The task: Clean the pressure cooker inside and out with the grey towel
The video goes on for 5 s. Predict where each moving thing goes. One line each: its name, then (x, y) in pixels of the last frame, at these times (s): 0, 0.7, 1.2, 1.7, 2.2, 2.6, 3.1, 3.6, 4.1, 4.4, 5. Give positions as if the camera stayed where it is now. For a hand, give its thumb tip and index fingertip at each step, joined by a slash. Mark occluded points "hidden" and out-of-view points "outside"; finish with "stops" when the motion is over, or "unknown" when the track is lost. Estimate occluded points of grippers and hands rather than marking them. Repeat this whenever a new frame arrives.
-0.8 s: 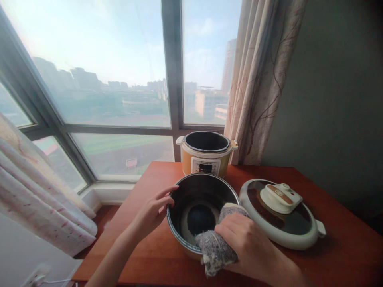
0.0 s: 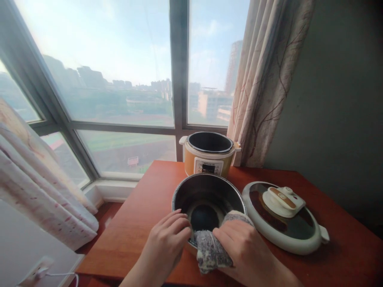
grey towel: (219, 242) (223, 238) (218, 242) (232, 227) (238, 229) (248, 234) (229, 197) (206, 199) (217, 206) (211, 194) (218, 210)
left hand: (186, 230)/(190, 239) (168, 203)/(179, 205) (189, 237)/(196, 243) (176, 210)/(181, 219) (199, 217)/(215, 212) outside/(250, 221) (239, 226)/(231, 184) (205, 187)/(208, 186) (215, 185)/(221, 188) (204, 174)/(212, 178) (224, 222)/(230, 184)
right hand: (211, 256)/(215, 244) (220, 256)/(217, 237) (211, 260)/(212, 241) (240, 244)/(228, 228) (261, 226)/(257, 209) (261, 230)/(252, 227) (238, 189)/(240, 183) (252, 192)/(249, 188) (239, 209)/(236, 201) (224, 213)/(221, 186) (225, 198)/(214, 184)

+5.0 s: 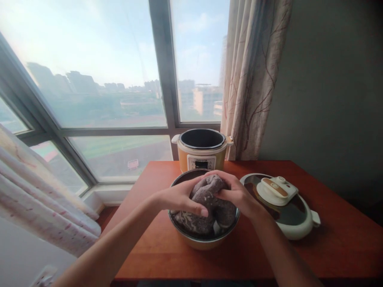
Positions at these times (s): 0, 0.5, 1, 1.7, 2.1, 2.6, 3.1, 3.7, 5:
grey towel: (206, 206) (202, 204) (212, 212) (214, 223) (214, 225) (208, 211) (219, 221) (218, 226) (212, 219)
pressure cooker inner pot: (203, 209) (203, 209) (203, 209) (203, 208) (203, 210) (203, 210) (205, 213) (207, 216) (201, 212)
left hand: (211, 217)/(219, 179) (208, 193)/(212, 191) (223, 205)/(224, 203) (204, 224)/(209, 224) (201, 230)/(206, 228) (221, 206)/(219, 203) (212, 227)/(217, 225) (210, 232)/(213, 229) (208, 234)/(209, 232)
right hand: (213, 193)/(202, 180) (220, 178)/(219, 170) (232, 187)/(229, 181) (234, 186)/(230, 181) (234, 187)/(231, 182) (233, 187)/(229, 183) (231, 183)/(226, 180) (242, 195)/(241, 189) (231, 184)/(230, 177)

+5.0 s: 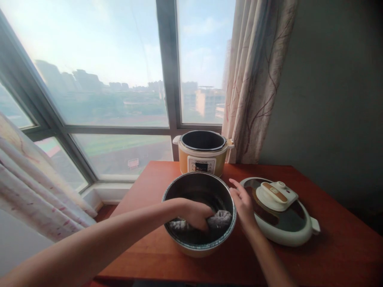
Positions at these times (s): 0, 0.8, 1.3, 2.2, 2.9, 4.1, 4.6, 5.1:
grey towel: (211, 221) (211, 216) hidden hidden (204, 226) (206, 235) (212, 225) (206, 214)
left hand: (206, 237)/(206, 234) (209, 230)/(213, 225) unknown
right hand: (230, 187)/(229, 180) (230, 186)/(227, 179) (232, 185)/(229, 182) (230, 212)/(233, 199) (234, 201)/(231, 192) (233, 200)/(232, 190) (226, 190)/(225, 183) (226, 190)/(225, 185)

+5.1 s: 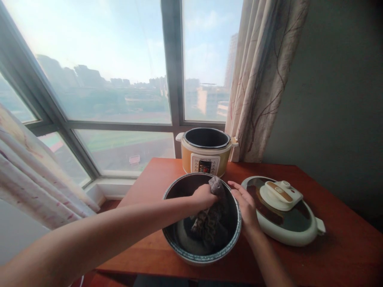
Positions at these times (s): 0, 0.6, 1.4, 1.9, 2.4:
grey towel: (209, 212) (211, 239) (208, 218) (216, 207) (197, 223)
pressure cooker inner pot: (202, 218) (206, 219) (204, 220) (199, 208) (201, 208)
left hand: (218, 201)/(218, 198) (203, 240)/(208, 242) (228, 213)/(224, 212) (214, 218)/(221, 211) (188, 222)/(190, 229)
right hand: (230, 188)/(229, 183) (228, 182)/(225, 177) (244, 221)/(239, 209) (233, 204)/(231, 193) (232, 189)/(233, 182)

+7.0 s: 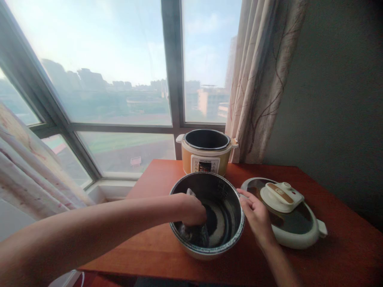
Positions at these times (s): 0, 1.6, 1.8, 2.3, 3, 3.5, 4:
grey towel: (195, 229) (219, 222) (221, 209) (208, 234) (215, 207) (209, 207) hidden
left hand: (191, 222)/(194, 227) (226, 217)/(227, 213) (220, 202)/(222, 196) (199, 235)/(202, 236) (210, 221)/(203, 224) (199, 215)/(198, 209) unknown

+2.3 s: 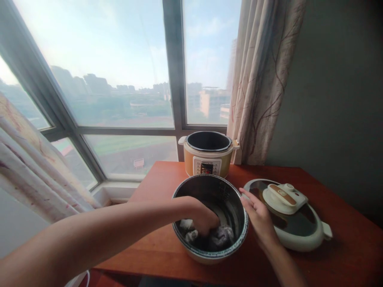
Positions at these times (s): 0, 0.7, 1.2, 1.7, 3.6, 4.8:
grey towel: (211, 234) (217, 208) (211, 208) hidden (259, 203) (203, 215)
pressure cooker inner pot: (210, 218) (209, 213) (209, 212) (208, 213) (186, 213) (191, 199)
left hand: (202, 235)/(204, 236) (212, 222)/(205, 224) (201, 216)/(200, 210) unknown
right hand: (240, 196)/(239, 188) (239, 198)/(237, 191) (239, 199)/(239, 191) (240, 198)/(239, 192) (261, 203)/(268, 195) (197, 243)/(195, 209)

